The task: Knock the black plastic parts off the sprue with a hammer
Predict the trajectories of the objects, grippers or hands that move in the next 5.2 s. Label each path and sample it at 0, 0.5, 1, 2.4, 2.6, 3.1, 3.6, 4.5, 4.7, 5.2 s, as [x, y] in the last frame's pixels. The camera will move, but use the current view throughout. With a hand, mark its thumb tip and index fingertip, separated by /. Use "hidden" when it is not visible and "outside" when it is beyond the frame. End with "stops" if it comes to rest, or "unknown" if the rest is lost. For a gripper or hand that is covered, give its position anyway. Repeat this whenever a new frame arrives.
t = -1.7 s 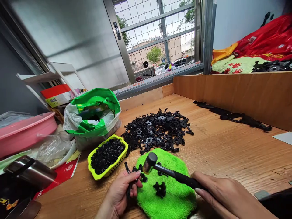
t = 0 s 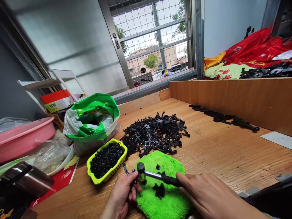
small hammer with black handle: [159, 176] [157, 169] [159, 163] [160, 168] [161, 169] [163, 161] [172, 170] [162, 172] [160, 177] [158, 176]
right hand: [183, 185]/[180, 184] [183, 184]/[182, 188] [180, 182]/[180, 185] [182, 181]/[183, 187] [183, 180]/[184, 185] [190, 173]/[178, 169] [194, 181]/[177, 168] [178, 180]/[180, 187] [177, 184]/[179, 188] [176, 181]/[179, 189]

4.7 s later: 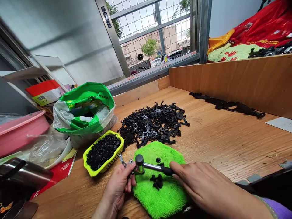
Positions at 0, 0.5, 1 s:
small hammer with black handle: [158, 168] [156, 168] [153, 162]

